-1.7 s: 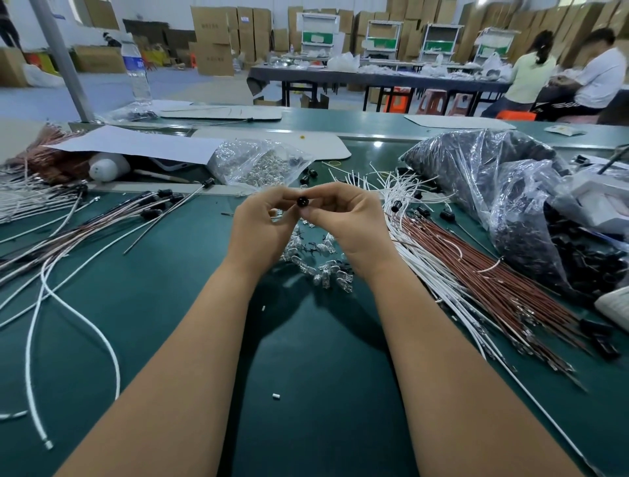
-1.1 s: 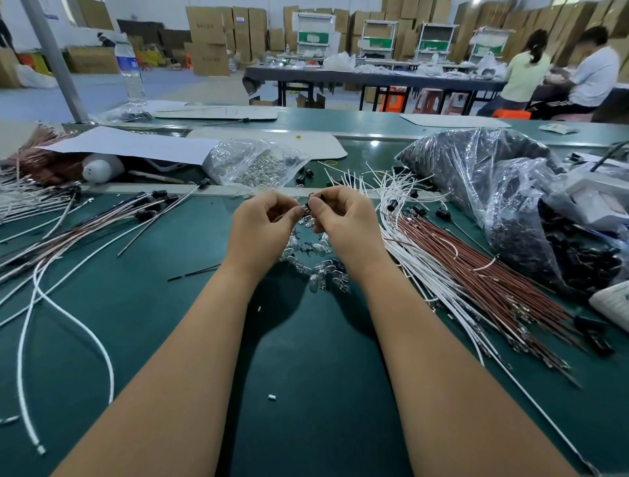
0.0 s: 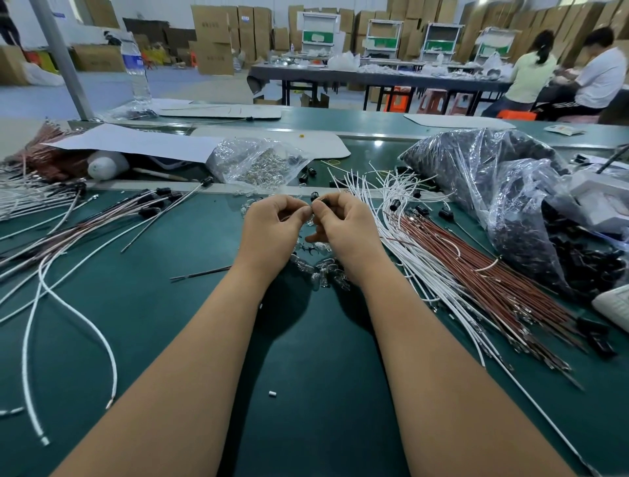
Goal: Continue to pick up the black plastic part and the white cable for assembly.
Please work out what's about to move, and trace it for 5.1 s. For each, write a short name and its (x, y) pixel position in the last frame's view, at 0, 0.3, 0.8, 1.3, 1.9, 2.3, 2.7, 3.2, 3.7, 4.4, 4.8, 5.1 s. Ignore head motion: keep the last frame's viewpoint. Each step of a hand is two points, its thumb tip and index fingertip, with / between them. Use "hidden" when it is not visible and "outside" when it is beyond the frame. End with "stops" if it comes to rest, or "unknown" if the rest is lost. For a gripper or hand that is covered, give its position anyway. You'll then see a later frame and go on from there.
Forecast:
black socket with white and brown wires: (301, 211) (301, 213) (302, 214) (300, 208) (302, 213) (299, 213) (281, 191) (271, 190) (287, 209) (294, 210) (296, 211) (301, 212)
small clear plastic cap: hidden hidden hidden hidden hidden hidden hidden hidden (318, 241) (321, 204) stops
left hand: (308, 209)/(311, 212) (303, 209)/(305, 209) (303, 208)/(306, 212) (301, 205)/(306, 209) (301, 205)/(304, 215) (295, 204)/(298, 211) (286, 193)/(293, 189) (268, 195)/(281, 195) (283, 204)/(285, 209) (291, 207)/(297, 216) (294, 208)/(298, 218) (300, 209)/(303, 218)
right hand: (313, 205)/(312, 209) (316, 205)/(315, 210) (313, 205)/(310, 209) (309, 202)/(309, 207) (320, 195)/(320, 201) (310, 195)/(317, 201) (303, 210)/(309, 198) (309, 238)/(310, 234) (334, 240)/(311, 228) (325, 198)/(326, 205) (318, 201)/(320, 206) (321, 202)/(325, 209)

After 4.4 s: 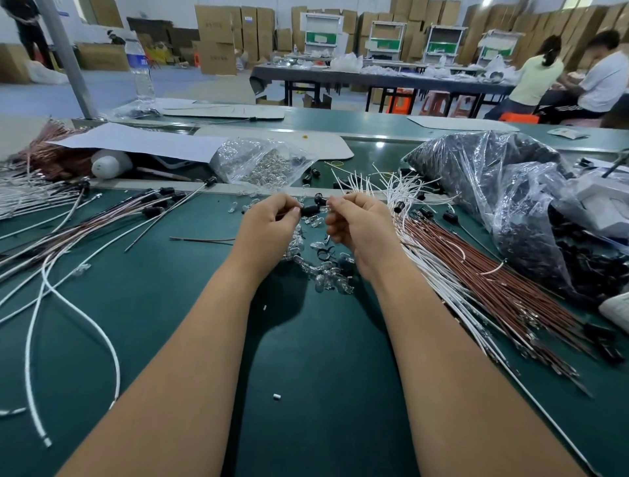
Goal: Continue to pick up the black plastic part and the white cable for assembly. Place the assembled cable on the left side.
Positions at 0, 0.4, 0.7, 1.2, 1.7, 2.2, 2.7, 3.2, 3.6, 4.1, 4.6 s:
black socket with white and brown wires: (299, 211) (301, 213) (306, 214) (307, 206) (310, 200) (98, 207) (125, 212) stops
white cable: hidden hidden hidden hidden hidden hidden hidden hidden hidden (388, 248) (394, 236)
left hand: (295, 209)/(301, 218) (298, 210)/(302, 219) (304, 210)/(307, 220) (305, 201)/(311, 210) (290, 210)/(296, 231) (122, 214)/(108, 203) (290, 198)/(290, 181) (271, 204)/(289, 185) (285, 198)/(300, 190) (285, 192)/(291, 182) (259, 220)/(272, 210)
right hand: (329, 200)/(331, 207) (323, 203)/(325, 208) (325, 203)/(329, 211) (322, 194)/(322, 201) (364, 186)/(367, 188) (374, 203)/(368, 193) (428, 198)/(412, 178) (397, 215)/(388, 208) (387, 197)/(375, 192) (339, 209)/(337, 217) (308, 189)/(305, 205)

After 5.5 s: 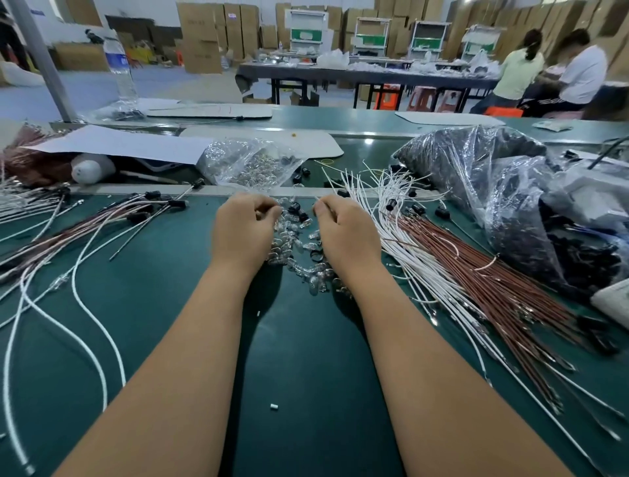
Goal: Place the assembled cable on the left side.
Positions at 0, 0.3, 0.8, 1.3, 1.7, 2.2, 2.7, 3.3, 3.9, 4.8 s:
black plastic socket: (263, 211) (274, 204) (286, 208) (292, 208) (301, 211) (300, 208) (334, 203) (322, 211) (320, 208) (306, 208)
white cable: (388, 264) (382, 264) (384, 260) (383, 259) (383, 257) (377, 255) (266, 196) (273, 203) (235, 211) (177, 230)
left hand: (279, 207)/(279, 205) (289, 205)/(286, 198) (295, 217)/(294, 196) (297, 217)/(301, 198) (305, 218)/(299, 201) (291, 198)/(294, 203) (201, 191)/(200, 193) (251, 215)/(266, 197) (252, 199)/(261, 193) (291, 208)/(298, 206)
right hand: (320, 199)/(316, 215) (313, 205)/(306, 200) (321, 210)/(312, 203) (320, 210)/(311, 206) (326, 211)/(314, 202) (318, 215)/(306, 191) (343, 205)/(339, 204) (340, 213)/(334, 211) (325, 207)/(322, 206) (334, 200)/(331, 197)

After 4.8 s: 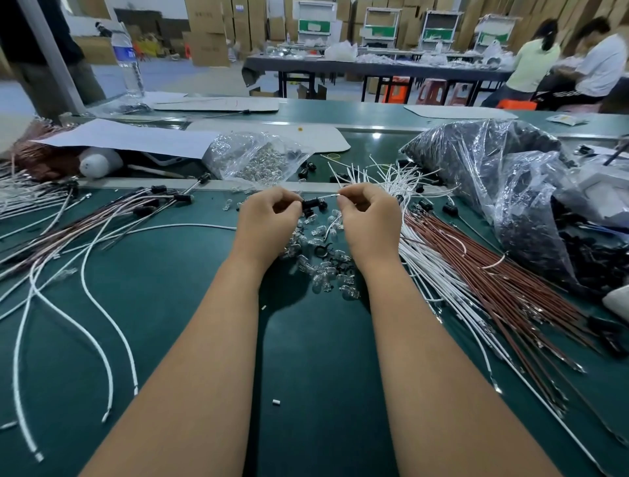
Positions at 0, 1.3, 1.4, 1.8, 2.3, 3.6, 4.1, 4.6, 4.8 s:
black plastic socket: (311, 204) (318, 201) (316, 204) (331, 202) (315, 210) (308, 199) (316, 202) (316, 204) (322, 208)
white cable: (182, 225) (176, 229) (176, 231) (175, 233) (173, 220) (170, 220) (173, 219) stops
brown wire: hidden hidden hidden hidden (468, 272) (396, 243) stops
left hand: (296, 203)/(303, 202) (312, 202)/(312, 203) (310, 204)/(312, 203) (317, 205)/(321, 199) (303, 207)/(306, 209) (298, 195)/(303, 202) (304, 199)/(308, 201) (305, 200)/(307, 200) (316, 207)/(315, 203)
right hand: (340, 195)/(336, 193) (324, 192)/(322, 193) (321, 197)/(320, 196) (352, 183)/(344, 189) (416, 229)/(421, 226) (334, 202)/(327, 203) (344, 205)/(327, 198) (346, 211)/(321, 176) (341, 210)/(320, 177)

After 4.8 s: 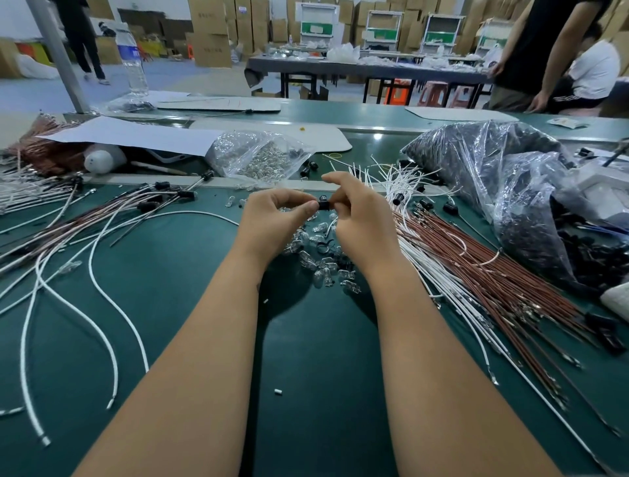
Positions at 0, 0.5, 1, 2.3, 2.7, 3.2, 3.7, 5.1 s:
black plastic socket: (323, 205) (318, 200) (333, 199) (309, 197) (320, 201) (319, 204) (316, 197) (294, 177)
brown wire: (395, 236) (389, 229) (303, 200) (253, 218) (258, 221) (256, 224) (255, 225) (242, 222)
left hand: (318, 203)/(317, 200) (310, 200)/(311, 198) (249, 211)/(257, 196) (295, 201)/(299, 196) (307, 206)/(310, 207) (307, 208)/(309, 206) (306, 203)/(308, 209) (289, 183)/(296, 180)
right hand: (342, 207)/(323, 175) (340, 211)/(322, 184) (350, 204)/(337, 195) (335, 194)/(332, 195) (339, 197)/(334, 194) (336, 199)/(333, 194) (329, 197)/(326, 193) (321, 227)/(305, 223)

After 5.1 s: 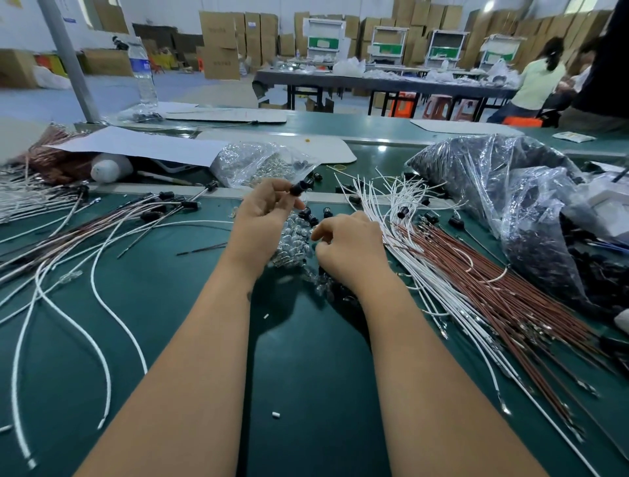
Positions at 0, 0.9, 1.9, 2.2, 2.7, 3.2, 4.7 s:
black plastic socket: (298, 189) (310, 207) (318, 217) (316, 220) (314, 216) (314, 216) (336, 205)
brown wire: (244, 234) (251, 232) (251, 235) (251, 235) (250, 232) (251, 233) (260, 242)
small clear plastic cap: hidden (330, 201) (329, 211) (326, 218) (324, 215) (323, 214) hidden
left hand: (292, 195)/(299, 192) (300, 210)/(303, 219) (311, 221)/(311, 218) (309, 222)/(311, 219) (306, 219)/(308, 218) (305, 217)/(309, 219) (322, 206)/(330, 202)
right hand: (324, 240)/(308, 235) (334, 200)/(328, 200) (330, 209)/(328, 211) (327, 215)/(326, 219) (323, 211)/(323, 215) (324, 208)/(318, 211) (342, 186)/(323, 196)

